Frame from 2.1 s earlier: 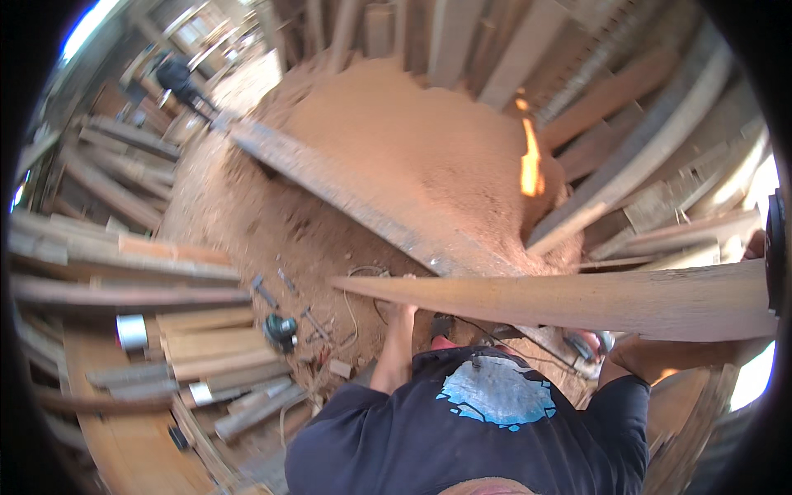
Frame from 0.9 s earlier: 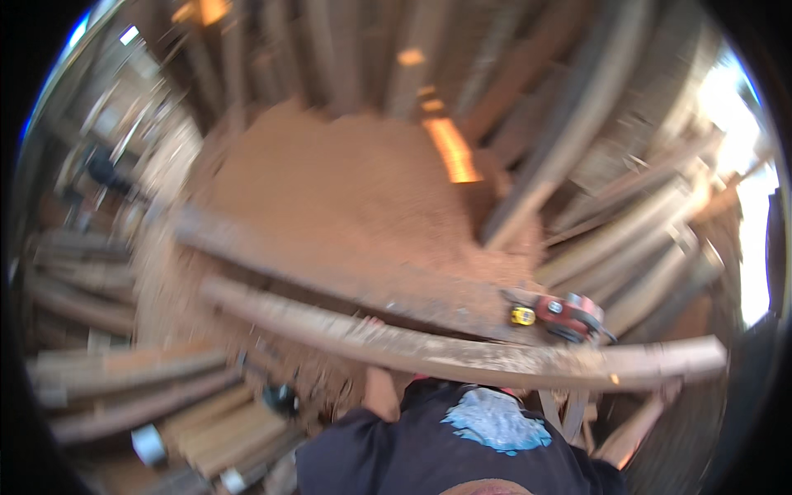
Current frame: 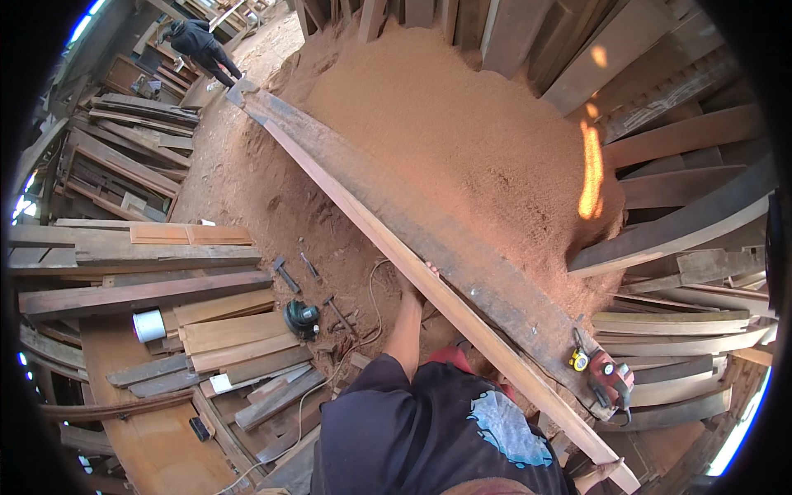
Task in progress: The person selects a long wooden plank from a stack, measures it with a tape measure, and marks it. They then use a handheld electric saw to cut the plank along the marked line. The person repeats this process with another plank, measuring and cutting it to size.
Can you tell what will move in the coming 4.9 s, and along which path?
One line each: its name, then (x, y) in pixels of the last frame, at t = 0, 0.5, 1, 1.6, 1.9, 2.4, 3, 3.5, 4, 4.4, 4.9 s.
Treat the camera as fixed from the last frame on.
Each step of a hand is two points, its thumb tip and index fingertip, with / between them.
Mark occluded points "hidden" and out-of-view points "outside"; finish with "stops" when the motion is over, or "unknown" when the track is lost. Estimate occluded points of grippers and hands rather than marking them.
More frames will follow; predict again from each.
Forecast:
long light wooden plank: (427, 282) (446, 302) (445, 291) (454, 295) (462, 300) (460, 289) (448, 307) (459, 328) outside outside outside
left hand: (393, 262)/(421, 254) (388, 234)/(378, 245) (408, 233)/(388, 236) (409, 230)/(390, 239) (405, 264)/(413, 268) (513, 391)/(506, 386) (529, 387)/(517, 377) (541, 410)/(552, 395) outside/(626, 480) outside outside
right hand: (604, 460)/(601, 455) (576, 419)/(573, 415) (547, 378)/(543, 378) (533, 401)/(559, 390) (557, 413)/(570, 401) (564, 399)/(573, 381) (541, 389)/(547, 383) (549, 412)/(559, 399) outside unknown

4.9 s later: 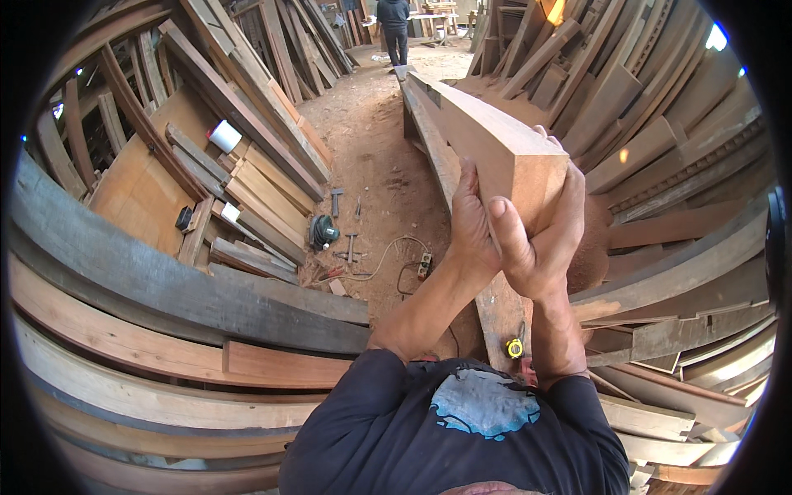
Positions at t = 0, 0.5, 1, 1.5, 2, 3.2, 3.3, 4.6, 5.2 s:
long light wooden plank: (483, 134) (457, 146) (468, 144) (500, 136) (496, 144) (458, 234) (459, 235) (471, 231) (471, 231)
yellow tape measure: (515, 349) (515, 349) (515, 349) (515, 349) (515, 349) (515, 349) (515, 349) (491, 298) (510, 255)
left hand: (459, 155)/(514, 136) (430, 172)/(488, 161) (433, 157)/(498, 149) (464, 137)/(526, 124) (459, 148)/(532, 140) (460, 327)/(462, 331) (460, 327)/(461, 332) (467, 321)/(462, 323) (450, 278)/(448, 280)
right hand: (498, 202)/(558, 141) (447, 220)/(519, 161) (459, 211)/(531, 151) (517, 183)/(561, 140) (504, 209)/(561, 159) (472, 349)/(483, 347) (475, 349)/(487, 345) (486, 307)/(491, 293) (512, 269)/(504, 258)

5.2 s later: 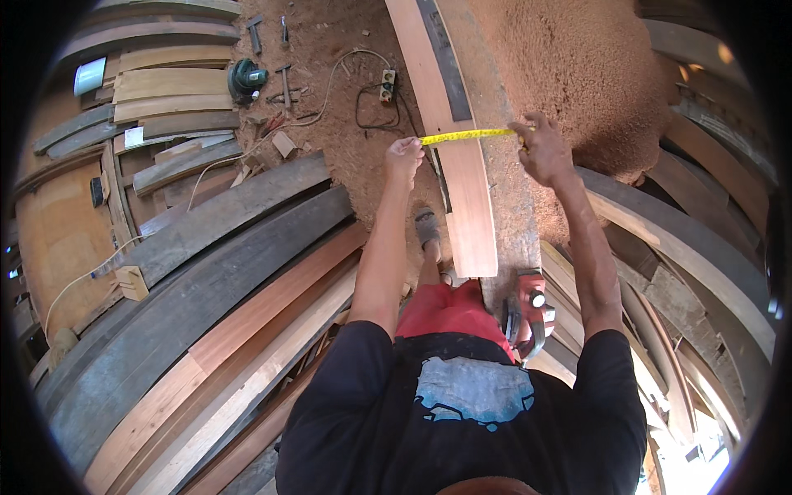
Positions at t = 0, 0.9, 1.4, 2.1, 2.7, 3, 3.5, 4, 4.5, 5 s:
long light wooden plank: (448, 121) (448, 121) (448, 121) (448, 121) (448, 121) (448, 121) (448, 121) (459, 144) (445, 125) (455, 94)
yellow tape measure: (525, 131) (534, 126) (533, 123) (527, 165) (534, 225) (536, 226) (535, 225) (536, 229) (529, 258) (529, 258)
left hand: (421, 140)/(419, 141) (427, 138)/(427, 140) (428, 136)/(427, 140) (427, 166)/(426, 166) (447, 229)/(445, 231) (447, 229)/(445, 229) (447, 230)/(445, 230) (444, 222)/(440, 217) (428, 225)/(451, 220) (452, 234)/(486, 233)
right hand: (526, 151)/(514, 126) (538, 143)/(523, 119) (538, 138)/(523, 115) (533, 176)/(523, 160) (540, 237)/(529, 219) (541, 237)/(529, 219) (541, 238)/(530, 219) (534, 239)/(530, 215) (491, 260)/(510, 229) (476, 285)/(507, 261)

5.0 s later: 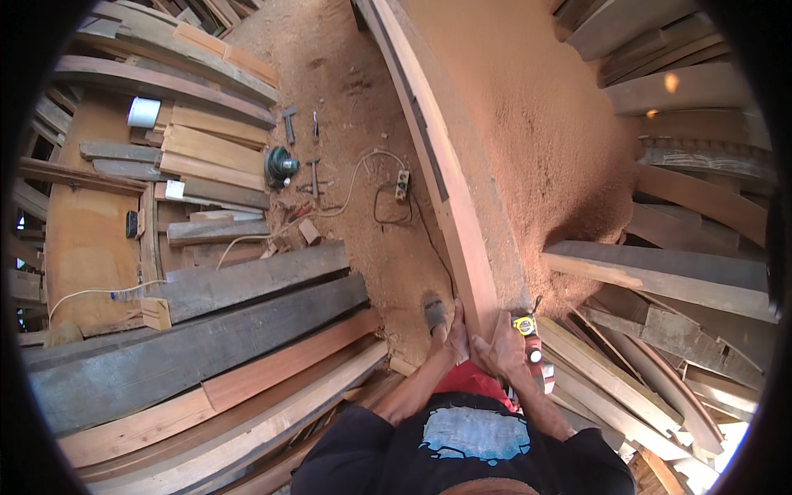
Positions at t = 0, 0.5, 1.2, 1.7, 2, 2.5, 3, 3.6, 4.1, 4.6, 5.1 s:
long light wooden plank: (448, 179) (476, 161) (476, 1) (488, 95) (457, 166) (454, 184) (454, 205) (447, 209) stops
red electric hand planer: (536, 369) (536, 369) (536, 369) (536, 369) (536, 369) (536, 369) (525, 373) (516, 366) (493, 328) (450, 166) (492, 337)
left hand: (455, 302)/(485, 301) (467, 290)/(546, 280) (320, 130)/(626, 7) (454, 238)/(556, 214) (466, 281)/(490, 284) (480, 306)/(461, 285) (476, 319)/(463, 299) (464, 333)/(465, 318) (476, 401)/(490, 389) (439, 341)/(437, 333) (442, 383)/(444, 378)
right hand: (476, 338)/(501, 317) (573, 494)/(609, 325) unknown

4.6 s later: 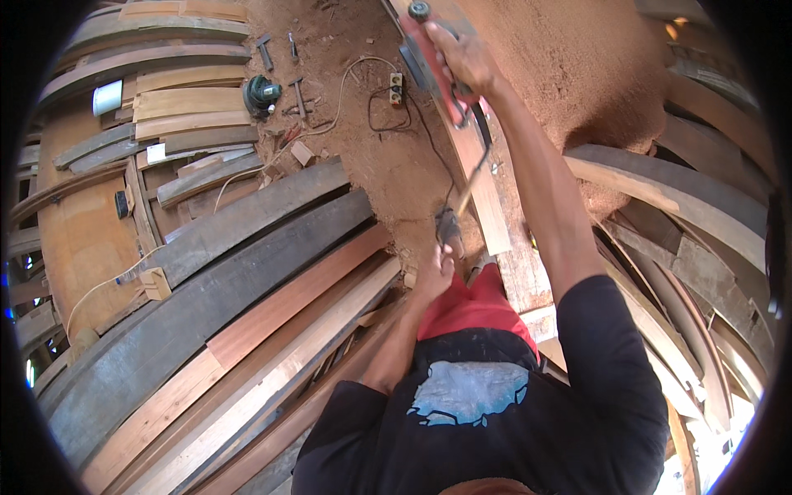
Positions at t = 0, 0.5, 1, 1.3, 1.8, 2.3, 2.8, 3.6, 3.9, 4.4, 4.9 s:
long light wooden plank: (470, 155) (470, 155) (470, 155) (470, 155) (470, 155) (439, 81) (470, 159) (427, 58) stops
red electric hand planer: (433, 52) (518, 271) (486, 136) (528, 252) (509, 215) (405, 1) (424, 48) (466, 149) (457, 108) (526, 288) (463, 91)
left hand: (449, 261)/(447, 251) (458, 306)/(459, 301) (449, 271)/(442, 264) (457, 293)/(453, 286) (470, 263)/(461, 249) (480, 204)/(462, 190) (474, 203)/(476, 194) (408, 241)/(423, 240) (396, 236)/(414, 234) (455, 267)/(471, 274) (415, 191)/(437, 183)
right hand: (433, 36)/(441, 61) (513, 285)/(515, 255) (453, 89)/(462, 119) (502, 210)/(500, 205) (499, 245)/(497, 240) (412, 9)/(423, 29) (427, 32)/(434, 53) (451, 132)/(456, 135) (441, 73)/(441, 94) (519, 309)/(516, 301) (464, 122)/(467, 141)

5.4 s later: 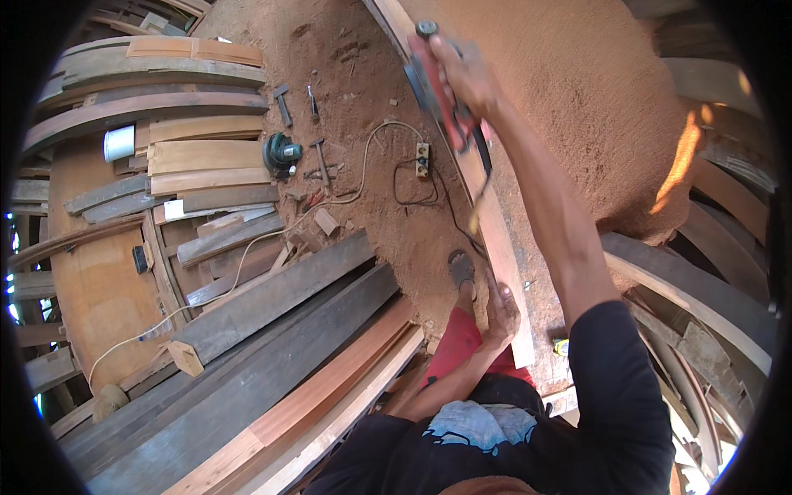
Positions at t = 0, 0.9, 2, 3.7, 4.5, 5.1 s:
long light wooden plank: (476, 186) (460, 132) (460, 132) (445, 157) (474, 193) (479, 208)
yellow tape measure: (562, 348) (562, 348) (562, 348) (562, 348) (559, 333) (577, 359)
red electric hand planer: (441, 80) (498, 256) (501, 221) (557, 386) stops
left hand: (505, 286)/(486, 270) (439, 282)/(459, 270) (452, 253)/(473, 241) (508, 296)/(495, 283) (508, 308)/(480, 295) (500, 322)/(484, 312)
right hand: (438, 48)/(442, 71) (502, 286)/(501, 285) (511, 237)/(506, 241) (563, 401)/(557, 410) (556, 335)/(561, 313) (586, 342)/(572, 336)

